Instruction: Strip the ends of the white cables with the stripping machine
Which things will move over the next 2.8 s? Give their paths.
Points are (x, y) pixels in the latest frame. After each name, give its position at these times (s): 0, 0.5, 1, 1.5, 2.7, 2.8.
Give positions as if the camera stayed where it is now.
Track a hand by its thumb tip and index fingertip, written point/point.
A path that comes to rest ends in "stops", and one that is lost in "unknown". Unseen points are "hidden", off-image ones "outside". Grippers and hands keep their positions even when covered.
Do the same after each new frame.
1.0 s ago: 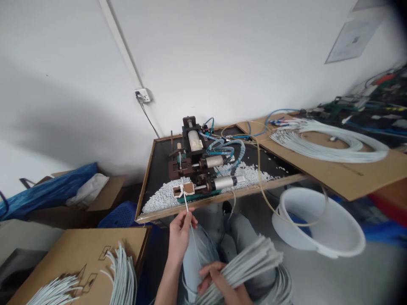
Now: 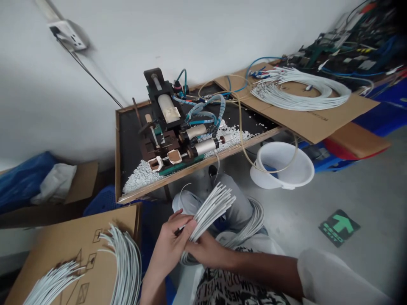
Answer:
bundle of white cables: (202, 220) (203, 220) (217, 217) (218, 214) (214, 217) (214, 218)
single white cable: hidden (178, 206) (170, 194) (171, 187) (183, 197) (176, 201)
left hand: (196, 222)/(201, 233) (177, 208)/(184, 216) (169, 179)/(172, 180) (170, 175)/(173, 175) (184, 198)/(187, 193) (181, 199)/(181, 192)
right hand: (177, 241)/(174, 239) (184, 225)/(180, 227) (200, 214)/(193, 217) (201, 212)/(195, 217) (198, 216)/(191, 221) (197, 216)/(191, 222)

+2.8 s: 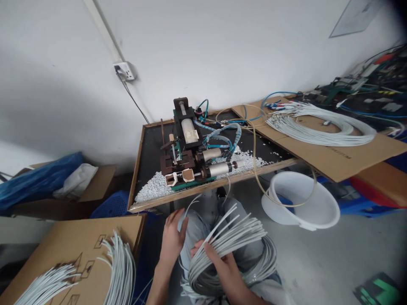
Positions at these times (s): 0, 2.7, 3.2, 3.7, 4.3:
single white cable: hidden (186, 209) (181, 207) (175, 223) hidden
left hand: (188, 217)/(189, 210) (185, 191)/(187, 194) (182, 199)/(186, 199) (178, 229)/(175, 221) (184, 207)/(187, 211)

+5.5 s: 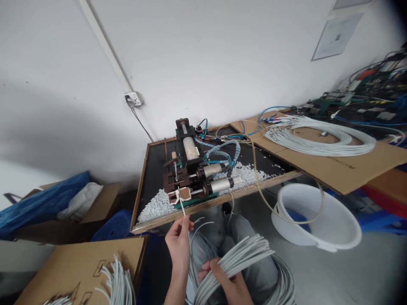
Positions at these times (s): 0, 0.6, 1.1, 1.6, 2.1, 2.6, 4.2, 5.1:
single white cable: hidden hidden hidden hidden hidden hidden (203, 253) (181, 248)
left hand: (189, 217)/(190, 218) (187, 216)/(188, 217) (186, 216)/(189, 216) (186, 215)/(189, 215) (186, 211)/(188, 211) (185, 210)/(187, 210) (206, 254)/(210, 264) (181, 244)/(188, 246)

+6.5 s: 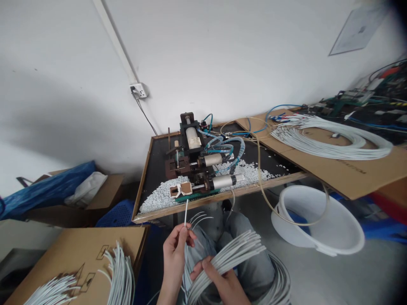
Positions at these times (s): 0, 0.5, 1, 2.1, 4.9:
bundle of white cables: (225, 261) (225, 261) (232, 257) (230, 254) (221, 253)
single white cable: (185, 230) (181, 229) (185, 220) (185, 218) (166, 251)
left hand: (188, 228)/(191, 228) (184, 225)/(188, 225) (187, 207)/(189, 207) (185, 195)/(188, 200) (200, 261)/(204, 274)
right hand: (203, 256)/(194, 272) (204, 255)/(197, 271) (212, 249)/(206, 263) (217, 243)/(211, 251) (210, 247)/(204, 249)

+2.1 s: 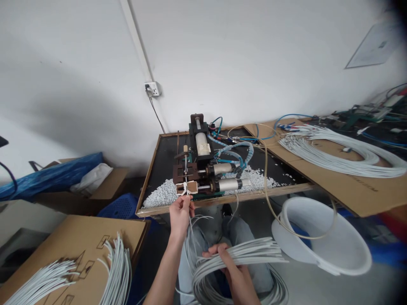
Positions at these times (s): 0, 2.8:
bundle of white cables: (232, 257) (223, 255)
single white cable: (189, 216) (169, 246)
left hand: (191, 194)/(193, 198) (200, 260)/(203, 275)
right hand: (220, 244)/(213, 252) (213, 247)/(205, 249)

